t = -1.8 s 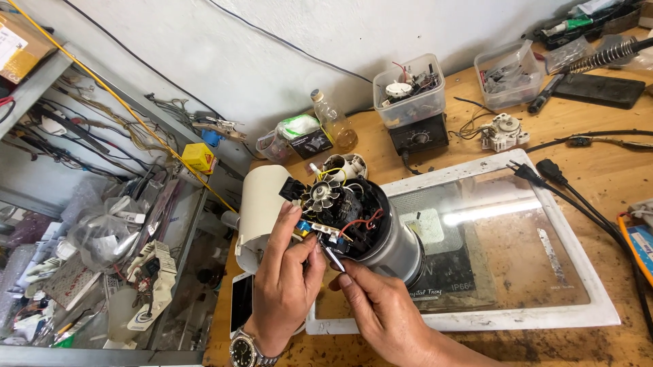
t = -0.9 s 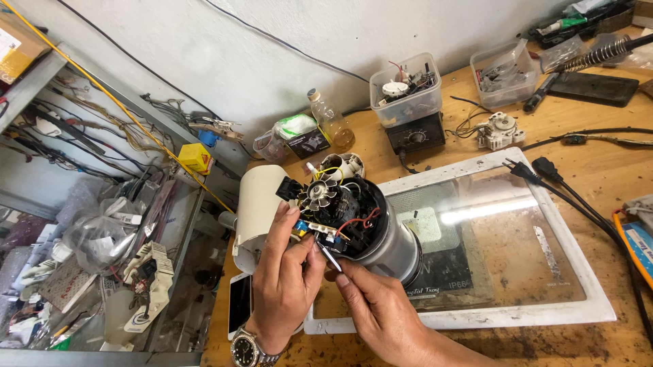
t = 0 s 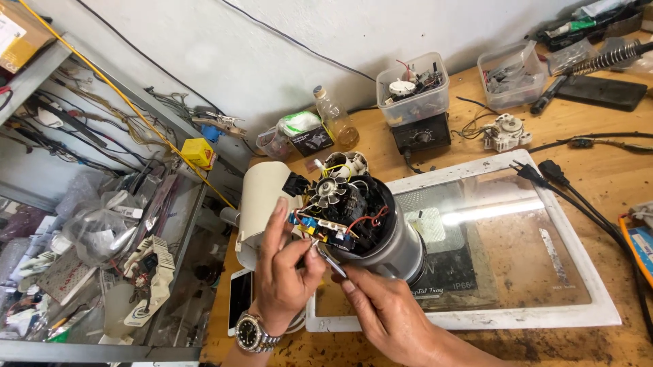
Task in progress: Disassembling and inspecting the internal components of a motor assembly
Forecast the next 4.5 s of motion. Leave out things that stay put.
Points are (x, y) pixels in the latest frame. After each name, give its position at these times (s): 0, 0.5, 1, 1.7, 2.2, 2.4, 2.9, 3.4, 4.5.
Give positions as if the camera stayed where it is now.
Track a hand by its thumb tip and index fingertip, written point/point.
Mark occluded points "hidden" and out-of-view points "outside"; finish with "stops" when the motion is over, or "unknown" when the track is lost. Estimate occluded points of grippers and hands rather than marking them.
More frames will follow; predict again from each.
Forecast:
motor assembly with steel body: (363, 224) (354, 227) (338, 232) (364, 222) (390, 215) (391, 214) (398, 207) (370, 210) (377, 206)
yellow and black screwdriver: (340, 269) (466, 215) (460, 202) (485, 236) stops
left hand: (312, 250)/(306, 240) (311, 254)/(306, 245) (302, 248)/(298, 242) (337, 251)/(314, 253) (354, 240)/(341, 235) (353, 248)/(343, 238) (415, 263)/(406, 254) (401, 268)/(396, 260) (415, 255)/(425, 254)
right hand: (346, 286)/(332, 272) (467, 235)/(466, 213) (478, 214)/(481, 211) (380, 280)/(402, 191) (401, 268)/(432, 189) (395, 261)/(445, 172) (428, 253)/(425, 182) (461, 244)/(467, 170) (415, 269)/(422, 263)

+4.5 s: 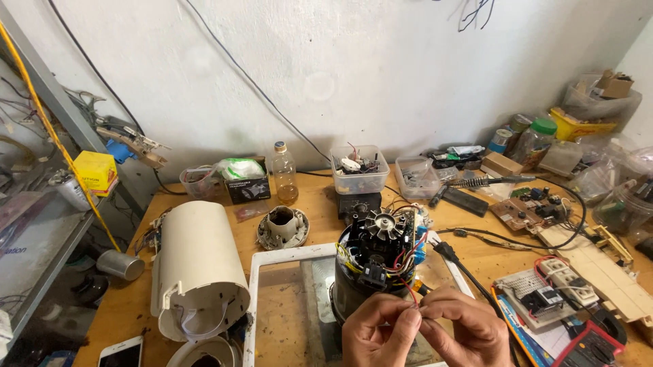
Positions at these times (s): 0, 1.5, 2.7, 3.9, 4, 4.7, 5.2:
motor assembly with steel body: (375, 263) (382, 266) (380, 265) (389, 268) (385, 263) (372, 273) (381, 252)
left hand: (414, 310)/(418, 310) (391, 313)/(394, 319) (382, 307)/(391, 309) (400, 307)/(404, 297) (399, 302)/(404, 299) (408, 276)/(426, 275) (392, 264)/(405, 267)
right hand: (417, 324)/(422, 317) (416, 324)/(414, 315) (419, 320)/(412, 305) (416, 317)/(413, 297) (417, 317)/(410, 301) (426, 279)/(419, 268) (410, 289)/(414, 264)

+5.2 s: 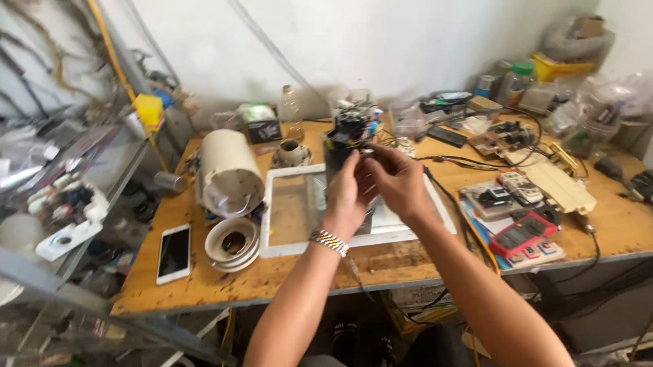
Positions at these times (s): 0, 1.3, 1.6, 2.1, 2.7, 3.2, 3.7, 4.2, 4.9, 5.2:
motor assembly with steel body: (352, 143) (347, 143) (350, 143) (349, 140) (349, 143) (352, 147) (351, 145) (347, 144) (339, 155) (339, 154)
left hand: (359, 149)/(370, 154) (361, 167)/(367, 165) (364, 164)/(371, 161) (344, 169)/(344, 182) (372, 173)/(316, 144) (373, 170)/(325, 148) (373, 168)/(324, 145) (366, 166)/(315, 138) (212, 194)/(193, 177) (200, 186)/(192, 167)
right hand: (368, 158)/(372, 145) (364, 173)/(368, 157) (367, 173)/(369, 156) (389, 156)/(387, 144) (352, 122)/(357, 117) (353, 117)/(345, 120) (354, 119)/(337, 117) (354, 119)/(337, 115) (343, 124)/(353, 117) (330, 113)/(370, 116)

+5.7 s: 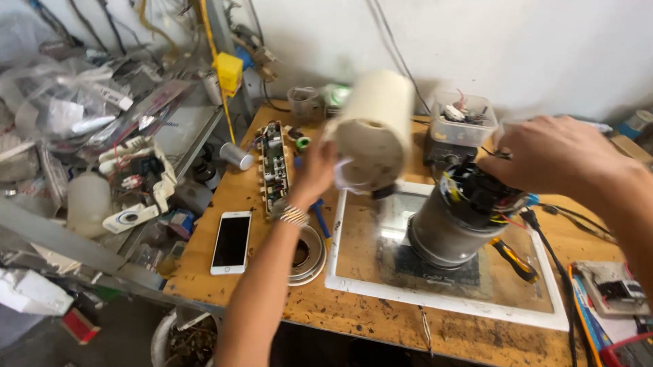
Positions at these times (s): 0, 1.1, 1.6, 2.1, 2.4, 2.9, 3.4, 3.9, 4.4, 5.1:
motor assembly with steel body: (464, 214) (463, 209) (466, 206) (465, 207) (467, 212) (468, 206) (466, 206) (464, 208) (468, 201) (465, 211)
cream cylindrical housing: (371, 133) (416, 120) (499, 72) (486, 85) (482, 85) (485, 88) (482, 87) stops
cream flanged motor collar: (372, 158) (372, 158) (372, 158) (372, 158) (372, 158) (372, 158) (372, 158) (372, 158) (378, 158) (403, 160)
left hand: (344, 143)/(344, 118) (381, 126)/(382, 105) (469, 73)/(466, 58) (465, 102)/(450, 78) (467, 109)/(444, 82) (455, 106)/(450, 83) (464, 115)/(439, 91) (446, 115)/(432, 100) (384, 164)/(366, 146) (380, 170)/(368, 139)
right hand: (479, 162)/(510, 167) (506, 180)/(483, 149) (504, 183)/(491, 160) (498, 186)/(508, 165) (498, 191)/(510, 154) (495, 178)/(506, 150) (516, 186)/(504, 158) (518, 186)/(493, 162) (510, 189)/(478, 158) (495, 179)/(507, 150)

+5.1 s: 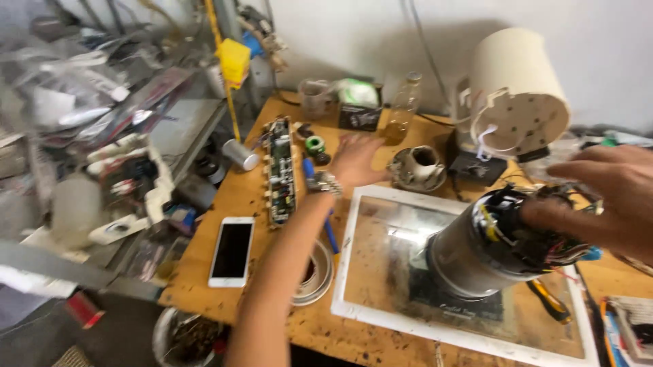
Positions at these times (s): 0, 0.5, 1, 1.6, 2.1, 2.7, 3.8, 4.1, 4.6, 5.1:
motor assembly with steel body: (492, 243) (494, 248) (514, 263) (522, 240) (505, 240) (510, 247) (541, 260) (536, 254) (541, 250) (529, 240)
round cream lid with brown center: (312, 271) (307, 276) (298, 229) (372, 147) stops
left hand: (394, 180)/(383, 143) (326, 319)/(304, 235) (317, 252)/(288, 196) (390, 166)/(364, 131) (389, 165)/(359, 121) (306, 193)/(289, 166) (385, 198)/(375, 176) (550, 299)/(487, 182) (566, 276)/(502, 189) (542, 273)/(495, 189)
right hand: (532, 211)/(549, 175) (544, 200)/(541, 172) (552, 215)/(528, 187) (551, 234)/(526, 178) (545, 238)/(520, 180) (530, 225)/(549, 192) (561, 211)/(553, 201) (565, 219)/(551, 201) (583, 219)/(535, 211) (569, 185)/(563, 190)

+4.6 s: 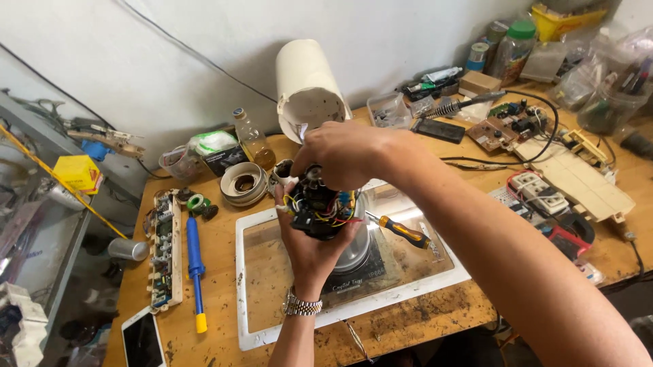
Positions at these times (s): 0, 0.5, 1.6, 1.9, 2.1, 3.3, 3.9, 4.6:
left hand: (357, 221)/(287, 180) (350, 227)/(286, 181) (338, 230)/(292, 171) stops
right hand: (330, 176)/(307, 186) (322, 154)/(323, 159) (331, 169)/(317, 176) (325, 155)/(335, 158) (335, 153)/(325, 154) (319, 152)/(320, 160) (311, 183)/(316, 189) (319, 149)/(319, 153)

